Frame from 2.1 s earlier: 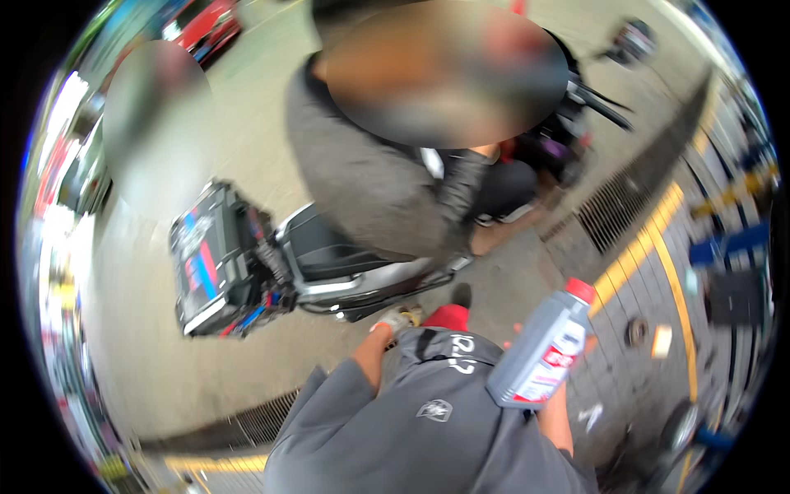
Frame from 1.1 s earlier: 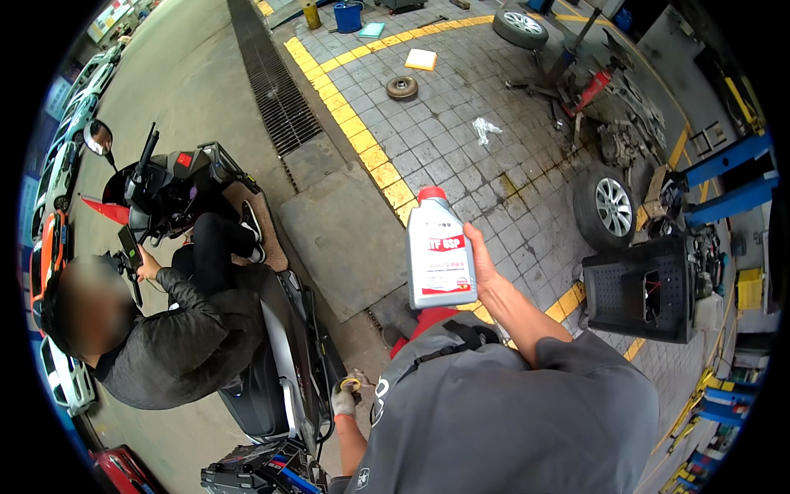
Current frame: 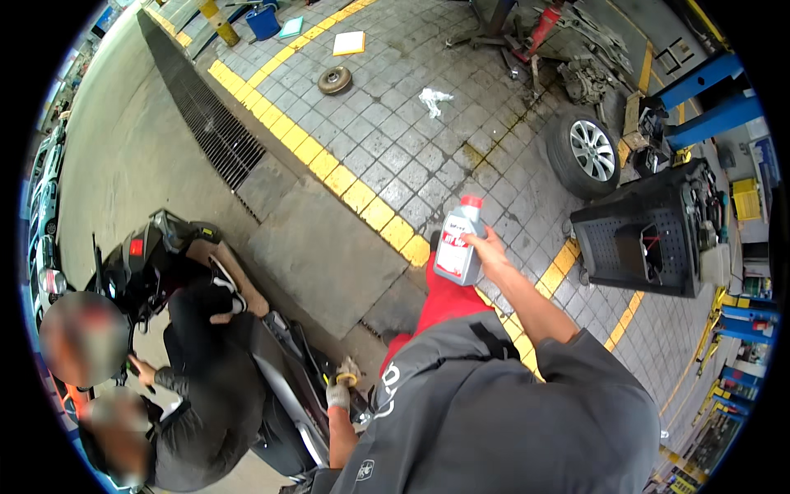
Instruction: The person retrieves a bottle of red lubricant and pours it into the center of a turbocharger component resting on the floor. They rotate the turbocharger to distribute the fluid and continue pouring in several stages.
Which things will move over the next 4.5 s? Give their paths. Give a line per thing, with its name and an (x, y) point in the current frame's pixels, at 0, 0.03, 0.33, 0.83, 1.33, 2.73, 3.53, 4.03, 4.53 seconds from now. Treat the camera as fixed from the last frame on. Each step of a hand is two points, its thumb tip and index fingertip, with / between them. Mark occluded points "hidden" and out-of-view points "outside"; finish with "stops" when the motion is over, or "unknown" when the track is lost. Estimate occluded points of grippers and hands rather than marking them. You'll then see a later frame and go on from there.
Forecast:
grey ATF fluid bottle: (459, 245) (461, 236) (448, 213) (417, 196) (405, 203) stops
red bottle cap: (470, 203) (470, 196) (451, 189) (418, 195) (404, 204) stops
dirty work glove with yellow cuff: (348, 372) (352, 371) (372, 378) (363, 399) (363, 364) (440, 118) (462, 104) (441, 102) hidden
left hand: (344, 378)/(344, 372) (348, 378)/(348, 373) (370, 389)/(369, 384) (370, 397)/(371, 396) (357, 372)/(357, 370) (423, 134)/(429, 131) (464, 135)/(460, 137) (456, 135)/(454, 136) (398, 129)/(401, 132)
right hand: (461, 235)/(472, 225) (459, 229)/(470, 220) (443, 216)/(458, 209) (416, 212)/(426, 198) (415, 221)/(429, 214) (438, 136)/(440, 149) (450, 92)/(436, 95) (440, 68)/(420, 72) (415, 74)/(402, 98)

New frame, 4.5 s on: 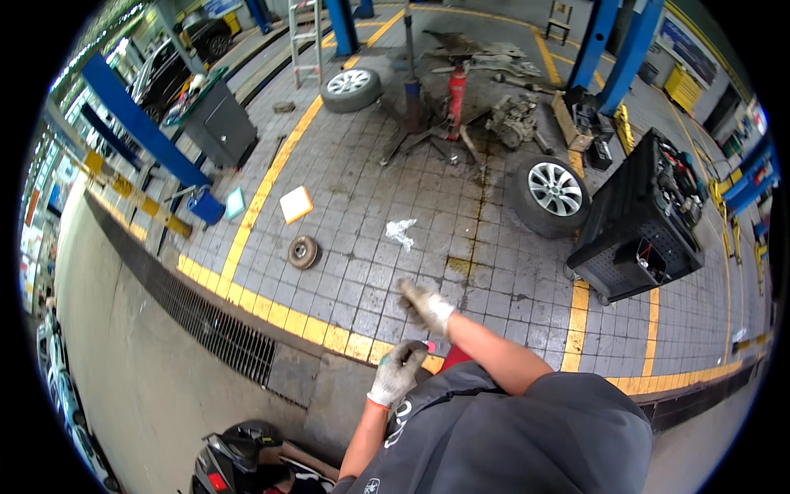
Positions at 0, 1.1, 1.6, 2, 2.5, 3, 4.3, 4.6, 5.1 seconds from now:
left hand: (420, 350)/(421, 346) (329, 251)/(333, 256) (306, 258)/(307, 263) (292, 145)/(295, 148) (320, 162)/(320, 160) (316, 115)/(317, 117) (387, 70)/(387, 72) (402, 64)/(402, 67) (426, 56)/(425, 59)
right hand: (403, 280)/(401, 304) (385, 173)/(390, 183) (417, 130)/(420, 136) (429, 52)/(439, 55) outside outside outside stops

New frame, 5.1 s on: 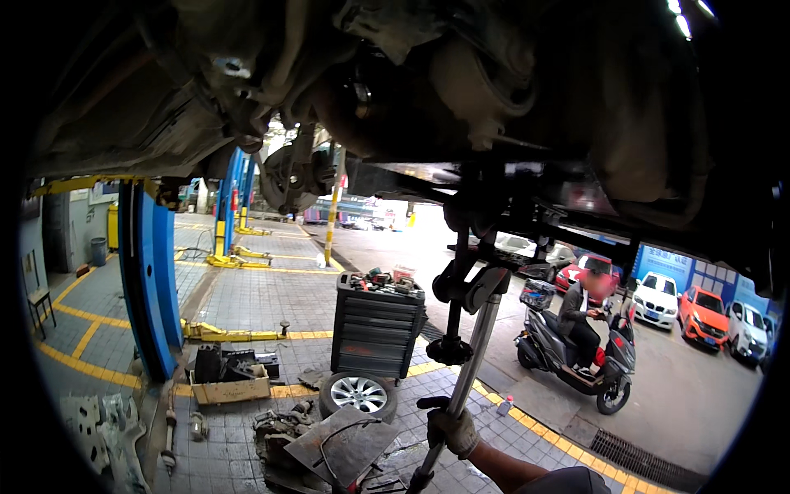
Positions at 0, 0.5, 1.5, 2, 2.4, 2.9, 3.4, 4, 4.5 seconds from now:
left hand: outside outside (296, 485)/(298, 487) (305, 487)/(307, 488) outside outside outside outside outside
right hand: (432, 415)/(421, 405) (430, 412)/(425, 402) (426, 411)/(424, 404) (428, 411)/(424, 401) (436, 412)/(430, 402) (450, 412)/(447, 403) stops

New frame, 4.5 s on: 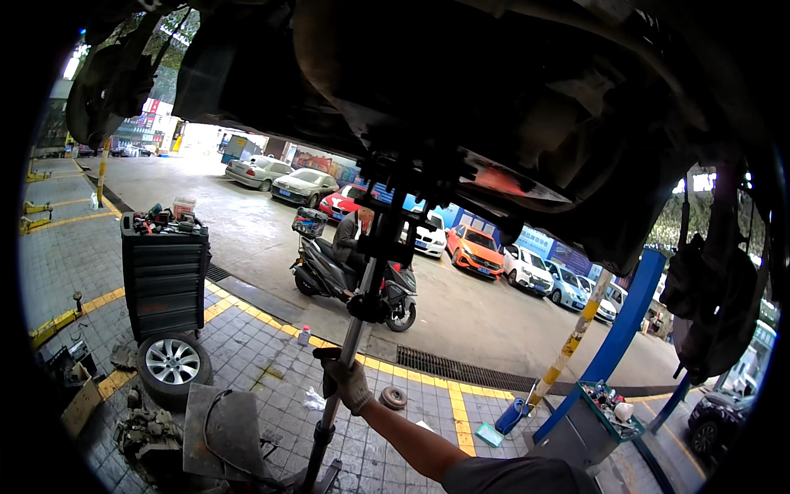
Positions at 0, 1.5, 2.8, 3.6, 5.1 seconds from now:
right hand: (326, 360)/(316, 354) (351, 339)/(348, 355) (333, 369)/(325, 363) (329, 389)/(319, 387) (396, 381)/(378, 390)

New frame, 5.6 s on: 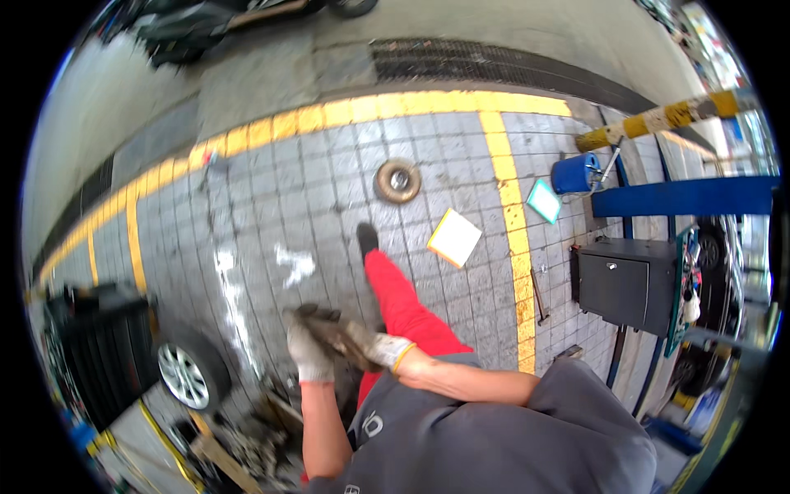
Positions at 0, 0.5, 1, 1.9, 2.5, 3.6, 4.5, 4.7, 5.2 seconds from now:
grey ATF fluid bottle: (212, 161) (212, 161) (212, 161) (213, 162) (328, 123) (373, 146) (356, 127) (349, 133) (347, 131)
red bottle cap: (206, 158) (206, 158) (206, 158) (203, 162) (321, 123) (406, 159) (384, 141) (370, 135) (369, 135)
dirty work glove with yellow cuff: (352, 338) (272, 214) (209, 217) (204, 191) hidden hidden hidden (326, 151) (321, 142)
left hand: (284, 311)/(313, 306) (219, 183)/(235, 183) (212, 179)/(212, 181) (212, 161)/(200, 167) (323, 131)/(322, 119) (353, 149)/(362, 129) (339, 115)/(345, 114) (345, 109)/(354, 126) (338, 108)/(347, 121)
right hand: (361, 344)/(350, 337) (302, 225)/(279, 212) (394, 183)/(389, 190) (298, 168)/(296, 172) (321, 141)/(337, 123) (404, 148)/(402, 156) (384, 133)/(384, 143) (367, 130)/(376, 136) (365, 130)/(375, 135)

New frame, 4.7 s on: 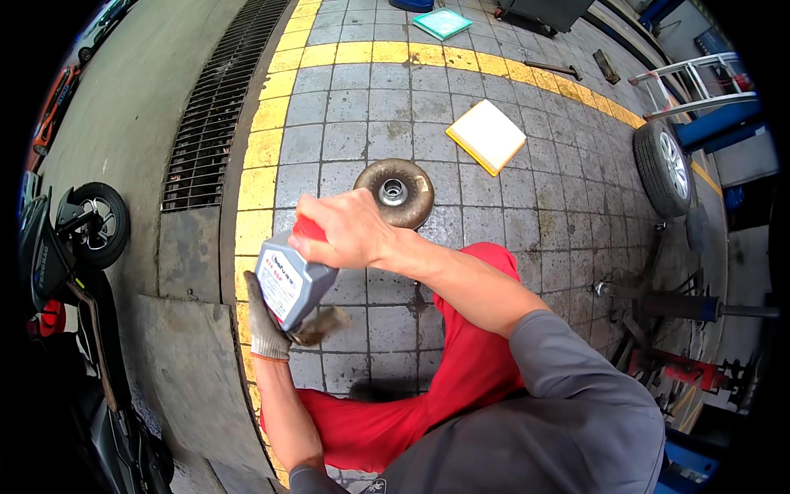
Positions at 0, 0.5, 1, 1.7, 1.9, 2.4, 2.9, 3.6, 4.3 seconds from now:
grey ATF fluid bottle: (294, 278) (288, 281) (305, 257) (299, 265) (292, 277) (288, 275) (289, 280) (294, 295) (272, 303)
red bottle cap: (310, 231) (310, 233) (349, 203) (338, 217) (323, 247) (313, 243) (340, 240) (336, 268) hidden
dirty work glove with yellow cuff: (321, 326) (300, 330) (303, 330) (308, 329) (309, 329) (302, 325) (303, 324) (304, 334) (302, 332)
left hand: (242, 276)/(278, 263) (238, 289)/(266, 273) (272, 281)/(267, 270) (254, 259)/(285, 262) (255, 260)/(291, 263) (236, 273)/(273, 267) (228, 276)/(265, 259) (255, 269)/(288, 268) (274, 276)/(277, 267)
right hand: (297, 235)/(314, 217) (296, 240)/(313, 219) (325, 195)/(335, 198) (339, 206)/(344, 201) (340, 240)/(326, 216) (336, 261)/(306, 240) (320, 258)/(301, 232) (310, 282)/(309, 270) (307, 283)/(302, 255)

